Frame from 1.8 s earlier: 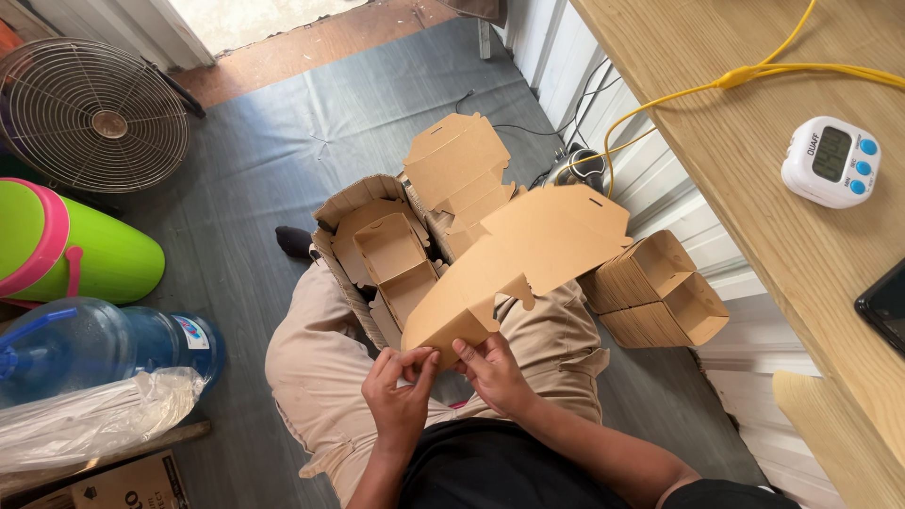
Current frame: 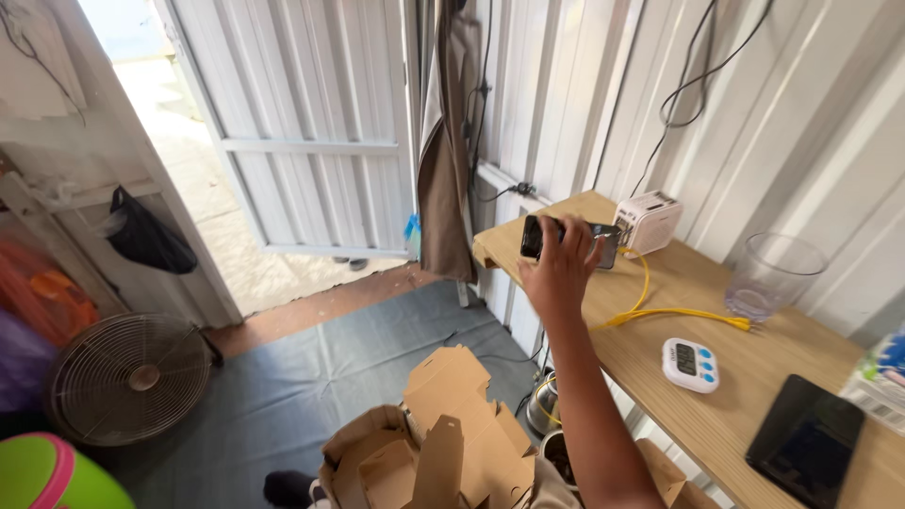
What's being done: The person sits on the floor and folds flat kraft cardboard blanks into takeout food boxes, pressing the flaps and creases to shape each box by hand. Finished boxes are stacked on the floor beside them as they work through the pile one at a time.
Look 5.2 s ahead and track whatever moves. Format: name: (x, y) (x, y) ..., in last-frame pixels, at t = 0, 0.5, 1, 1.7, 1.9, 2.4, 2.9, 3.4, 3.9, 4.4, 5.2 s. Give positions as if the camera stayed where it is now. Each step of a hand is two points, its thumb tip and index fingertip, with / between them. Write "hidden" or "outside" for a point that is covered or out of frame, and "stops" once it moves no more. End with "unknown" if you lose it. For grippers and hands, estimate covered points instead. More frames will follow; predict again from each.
kraft cardboard box blank: (440, 464) (444, 466) (448, 469) outside outside outside outside (474, 508) outside outside outside
right hand: (519, 264)/(543, 218) (523, 252)/(552, 196) (525, 248)/(553, 189) (482, 286)/(501, 234) outside/(445, 500) outside outside outside outside outside outside

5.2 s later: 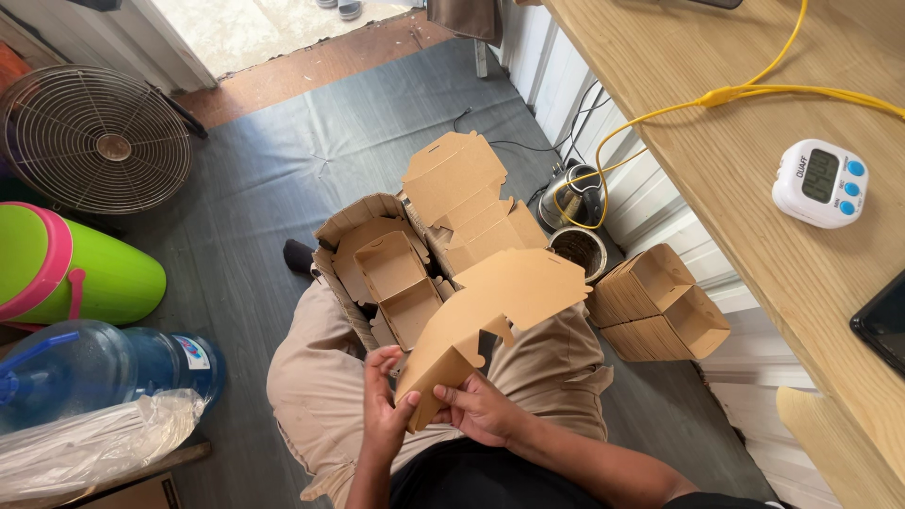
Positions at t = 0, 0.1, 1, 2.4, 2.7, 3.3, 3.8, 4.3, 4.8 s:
kraft cardboard box blank: (478, 318) (474, 318) (460, 388) (457, 390) (459, 395) (454, 389) (456, 385) (456, 375) (498, 393)
left hand: (419, 391)/(394, 349) (421, 384)/(402, 344) (447, 392)/(420, 359) (447, 439)/(448, 427) (450, 441)/(452, 426) (460, 443)/(454, 433) (467, 428)/(454, 408) (476, 430)/(403, 347) (432, 397)/(422, 378)
right hand: (440, 385)/(423, 371) (440, 384)/(424, 370) (470, 408)/(455, 391) (467, 422)/(463, 428) (471, 425)/(459, 413) (466, 436)/(471, 442) (469, 422)/(459, 429) (484, 373)/(452, 357) (466, 438)/(473, 430)

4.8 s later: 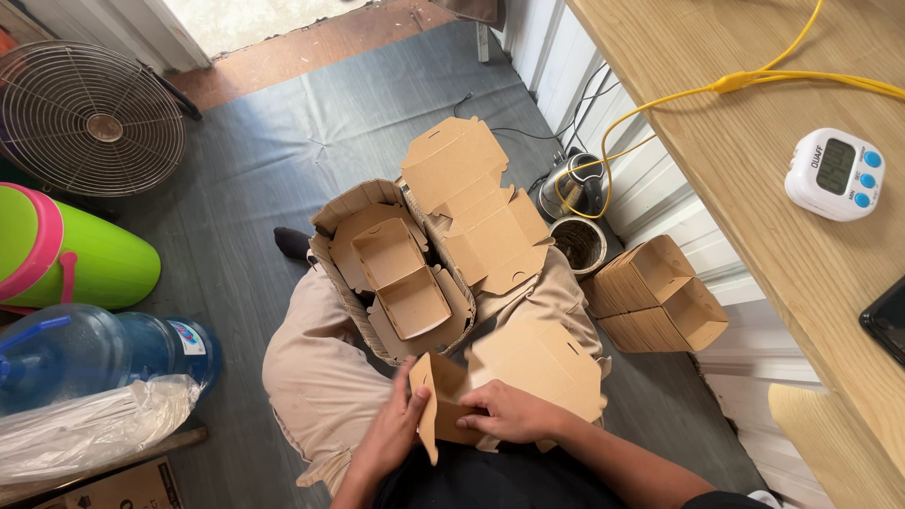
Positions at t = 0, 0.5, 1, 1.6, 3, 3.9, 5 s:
left hand: (428, 386)/(419, 367) (442, 415)/(439, 376) (434, 423)/(434, 393) (446, 418)/(420, 390) (450, 436)/(448, 415) (447, 441)/(444, 425) (456, 425)/(449, 395)
right hand: (462, 426)/(469, 418) (457, 415)/(450, 418) (455, 421)/(455, 421) (457, 419)/(448, 420) (456, 419)/(451, 426) (455, 425)/(446, 429) (461, 419)/(447, 422)

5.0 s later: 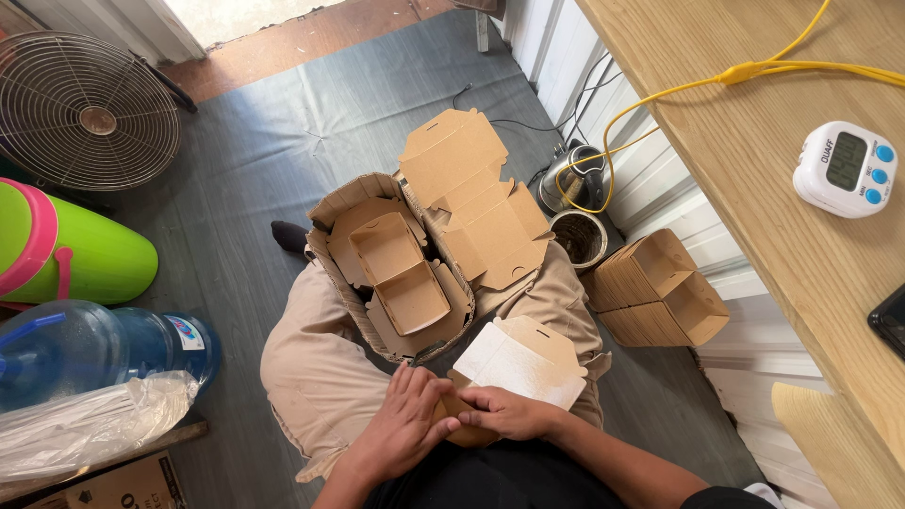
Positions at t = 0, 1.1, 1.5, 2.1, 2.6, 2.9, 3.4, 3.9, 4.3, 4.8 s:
kraft cardboard box blank: (495, 379) (495, 379) (496, 379) (500, 375) (467, 321) (469, 323) (463, 325) (473, 325) (459, 332) (438, 340)
left hand: (455, 421)/(448, 390) (454, 407)/(448, 388) (456, 405)/(447, 381) (459, 394)/(445, 358) (458, 381)/(442, 372) (447, 367)/(433, 367) (446, 366)/(434, 370) (451, 362)/(435, 357) (460, 383)/(414, 339) (436, 384)/(381, 307)
right hand: (460, 414)/(447, 416) (461, 417)/(451, 417) (460, 416)/(449, 419) (460, 406)/(452, 403) (476, 352)/(470, 339) (473, 357)/(462, 348) (475, 358)/(462, 341) (479, 355)/(462, 335) (483, 359)/(466, 340) (470, 441)/(451, 377)

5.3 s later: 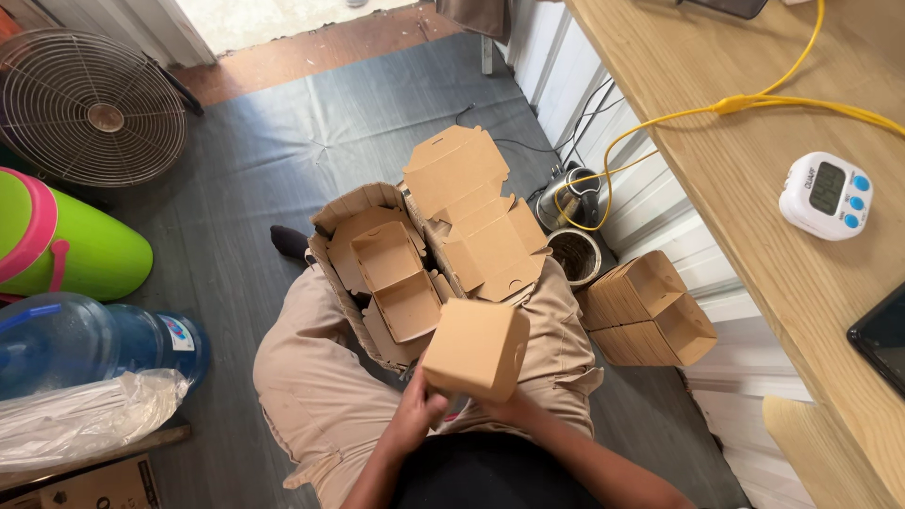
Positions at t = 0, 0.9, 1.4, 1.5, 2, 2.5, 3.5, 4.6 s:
kraft cardboard box blank: (474, 356) (480, 360) (444, 353) (442, 356) (437, 361) (457, 350) (471, 320) (490, 323)
left hand: (450, 393)/(447, 338) (366, 394)/(395, 340) (444, 398)/(446, 363) (423, 375)/(440, 365) (410, 357)/(419, 360) (429, 359)/(437, 358) (423, 371)/(439, 340) (438, 406)/(435, 382)
right hand: (443, 390)/(439, 367) (502, 354)/(501, 319) (481, 361)/(478, 332) (477, 366)/(470, 337) (494, 358)/(451, 361) (479, 355)/(447, 359) (494, 339)/(471, 347) (482, 347)/(467, 336)

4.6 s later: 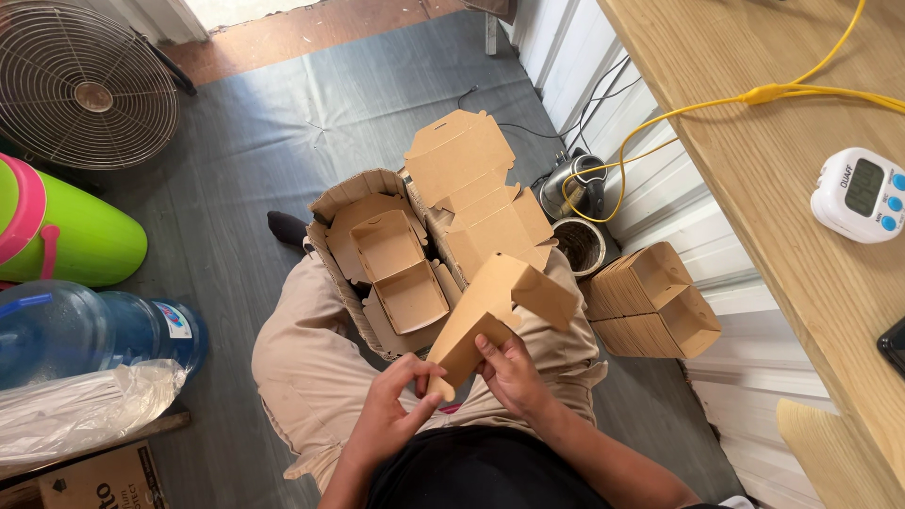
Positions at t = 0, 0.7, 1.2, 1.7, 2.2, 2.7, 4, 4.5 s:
kraft cardboard box blank: (492, 314) (491, 319) (490, 316) (491, 304) (481, 322) (480, 324) (471, 386) (468, 387)
left hand: (440, 397)/(437, 374) (434, 363)/(423, 364) (436, 364)/(428, 370) (447, 360)/(436, 364) (443, 370)/(414, 350) (433, 365)/(436, 336) (451, 420)/(463, 395) (448, 420)/(453, 403)
right hand: (484, 338)/(469, 326) (467, 354)/(455, 342) (465, 355)/(453, 344) (473, 352)/(461, 341) (471, 353)/(457, 340) (468, 352)/(449, 343) (472, 401)/(457, 405) (468, 402)/(457, 406)

